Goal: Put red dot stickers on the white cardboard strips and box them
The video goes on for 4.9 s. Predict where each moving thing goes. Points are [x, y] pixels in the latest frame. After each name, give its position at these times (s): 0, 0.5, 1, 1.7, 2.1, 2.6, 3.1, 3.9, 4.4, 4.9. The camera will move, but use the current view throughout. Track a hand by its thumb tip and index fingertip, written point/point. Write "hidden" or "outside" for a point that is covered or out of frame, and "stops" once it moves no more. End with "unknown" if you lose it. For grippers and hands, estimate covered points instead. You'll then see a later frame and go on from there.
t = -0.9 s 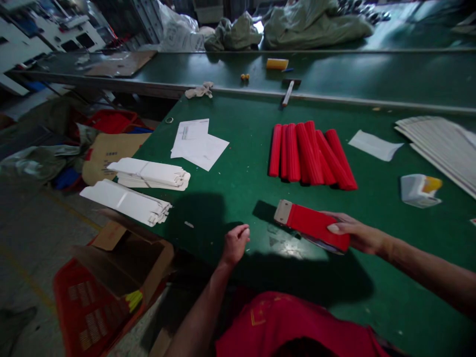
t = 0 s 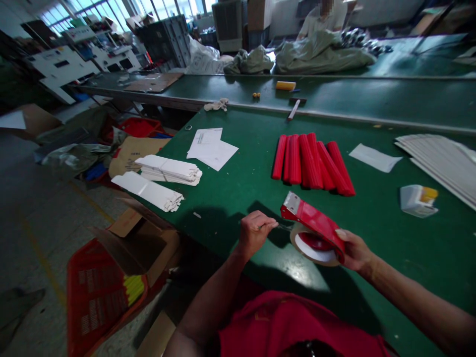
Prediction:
red tape dispenser with clear tape roll: [315, 231] [308, 239] [309, 241] [312, 236] [296, 230] [281, 225] [281, 221] [296, 232] [304, 236] [308, 237]
left hand: [276, 223]/[277, 226] [252, 226]/[255, 226] [238, 220]/[236, 216] [272, 229]/[276, 228] [266, 213]/[266, 216] [255, 205]/[259, 205] [253, 206]/[258, 205] [258, 213]/[268, 211] [255, 231]/[271, 229] [256, 222]/[265, 222]
right hand: [332, 231]/[323, 230] [327, 242]/[303, 226] [331, 244]/[306, 225] [333, 238]/[310, 219] [314, 234]/[292, 218] [290, 239]/[286, 206] [289, 235]/[290, 202] [313, 247]/[318, 215] [324, 253]/[336, 228] [325, 256]/[340, 226]

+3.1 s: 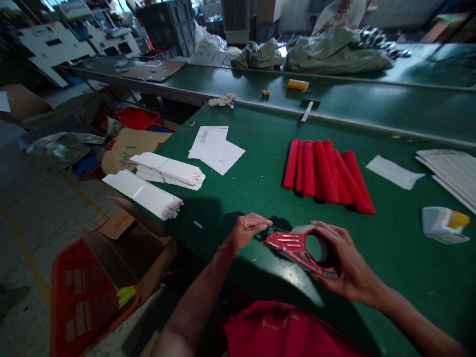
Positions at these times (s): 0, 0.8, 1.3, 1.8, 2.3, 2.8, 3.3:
red tape dispenser with clear tape roll: [303, 250] [335, 279] [352, 293] [355, 293] [353, 295] [350, 300] [348, 305]
left hand: [268, 227]/[272, 225] [286, 250]/[297, 248] [289, 284]/[313, 288] [284, 262]/[296, 264] [282, 271]/[298, 274] [277, 287]/[295, 289] [272, 290]/[289, 290]
right hand: [312, 267]/[316, 229] [346, 291]/[365, 259] [361, 301]/[400, 288] [364, 305]/[407, 288] [366, 312]/[396, 285] [365, 322]/[386, 283] [366, 330]/[387, 290]

